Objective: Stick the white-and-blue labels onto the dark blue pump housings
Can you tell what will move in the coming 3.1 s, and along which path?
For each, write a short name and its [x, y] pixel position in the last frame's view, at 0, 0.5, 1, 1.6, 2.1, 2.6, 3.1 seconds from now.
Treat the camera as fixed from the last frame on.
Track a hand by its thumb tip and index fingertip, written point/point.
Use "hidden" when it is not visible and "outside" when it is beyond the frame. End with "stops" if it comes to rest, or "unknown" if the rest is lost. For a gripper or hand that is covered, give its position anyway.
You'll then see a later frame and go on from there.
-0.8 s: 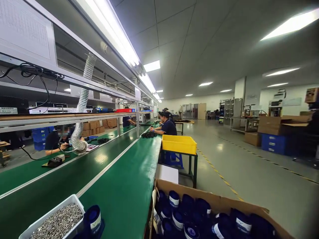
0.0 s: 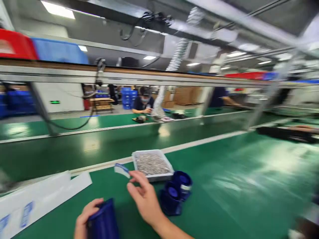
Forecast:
dark blue pump housing: hidden [102, 223] [95, 221] stops
white-and-blue label: [122, 171] [117, 177] [114, 206] [104, 218] stops
right hand: [127, 185]/[125, 174] [125, 190]/[122, 182] [120, 203]/[121, 207] [108, 210]/[113, 218] [109, 211]/[113, 219] stops

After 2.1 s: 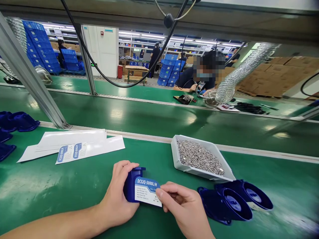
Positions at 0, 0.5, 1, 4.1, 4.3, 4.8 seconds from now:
dark blue pump housing: [134, 185] [133, 185] [133, 185] [143, 189] [149, 196] [147, 194]
white-and-blue label: [148, 191] [147, 191] [146, 191] [149, 192] [154, 198] [153, 197]
right hand: [156, 189]/[156, 196] [154, 189]/[155, 195] [154, 189]/[155, 195] [138, 218]/[143, 169] [145, 208]/[148, 174] [142, 214]/[147, 176]

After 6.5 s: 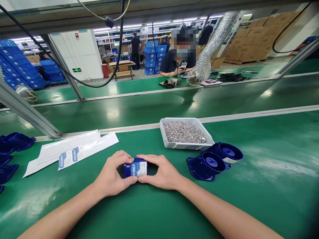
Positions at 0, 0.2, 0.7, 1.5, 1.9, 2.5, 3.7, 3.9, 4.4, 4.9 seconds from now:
dark blue pump housing: [135, 169] [135, 169] [136, 169] [136, 169] [137, 169] [134, 170] [135, 169] [134, 172] [138, 174] [139, 178]
white-and-blue label: [139, 169] [139, 169] [139, 170] [140, 170] [140, 171] [137, 172] [136, 172] [137, 174] [140, 175] [143, 182]
left hand: [136, 177]/[134, 164] [136, 177]/[134, 165] [138, 177]/[133, 166] [140, 176]/[133, 168] [139, 170]/[134, 164] [136, 159]/[130, 157] [122, 152]/[131, 149] [125, 157]/[132, 152] [128, 161]/[133, 156] [133, 169]/[137, 158]
right hand: [139, 181]/[136, 156] [140, 182]/[136, 157] [141, 181]/[136, 157] [142, 180]/[137, 157] [142, 171]/[138, 159] [136, 190]/[137, 162] [132, 180]/[133, 161] [136, 178]/[136, 169] [131, 185]/[137, 171] [136, 176]/[142, 172]

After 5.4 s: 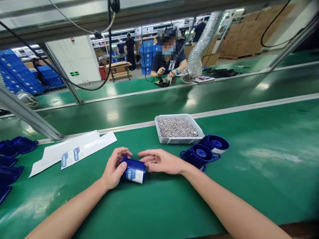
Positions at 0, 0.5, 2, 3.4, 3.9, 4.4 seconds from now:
dark blue pump housing: hidden [68, 177] [69, 172] [71, 186] [131, 192] hidden
white-and-blue label: [135, 175] [139, 164] [126, 168] [135, 165] hidden hidden
left hand: [126, 162]/[129, 151] [125, 166]/[127, 150] [131, 168]/[126, 152] [129, 174]/[128, 155] [134, 165]/[134, 152] [100, 150]/[98, 137]
right hand: [145, 171]/[136, 157] [144, 152]/[132, 159] [130, 170]/[129, 152] [131, 173]/[130, 161] [149, 170]/[142, 152] [170, 147]/[171, 140]

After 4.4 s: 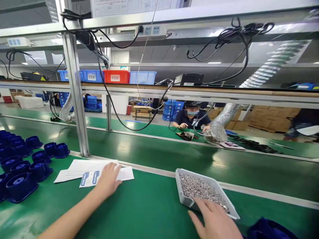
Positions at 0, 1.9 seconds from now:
label backing strip: [107, 176] [178, 233]
white-and-blue label: [98, 177] [151, 222]
left hand: [119, 180]/[121, 166] [142, 220]/[140, 186]
right hand: [195, 211]/[196, 204] [158, 215]/[158, 216]

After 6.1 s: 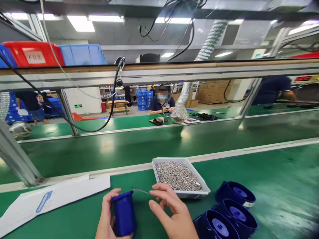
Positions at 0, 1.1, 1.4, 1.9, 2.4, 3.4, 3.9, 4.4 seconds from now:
white-and-blue label: [142, 191] [138, 225] [136, 228] [136, 229] [135, 228] [136, 228] [134, 227] [138, 230]
dark blue pump housing: [124, 213] [123, 223] [124, 223] [123, 222] [123, 222] [123, 222] [124, 223] [131, 224]
left hand: [130, 227]/[117, 197] [127, 238]/[127, 199] [129, 236]/[127, 199] [129, 235]/[128, 199] [129, 235]/[128, 198] [128, 236]/[128, 198] [129, 234]/[126, 202] [133, 235]/[128, 205]
right hand: [152, 204]/[149, 198] [142, 217]/[148, 228] [141, 220]/[145, 230] [141, 220]/[145, 232] [140, 220]/[145, 232] [140, 219]/[145, 231] [138, 215]/[146, 232] [140, 214]/[145, 197]

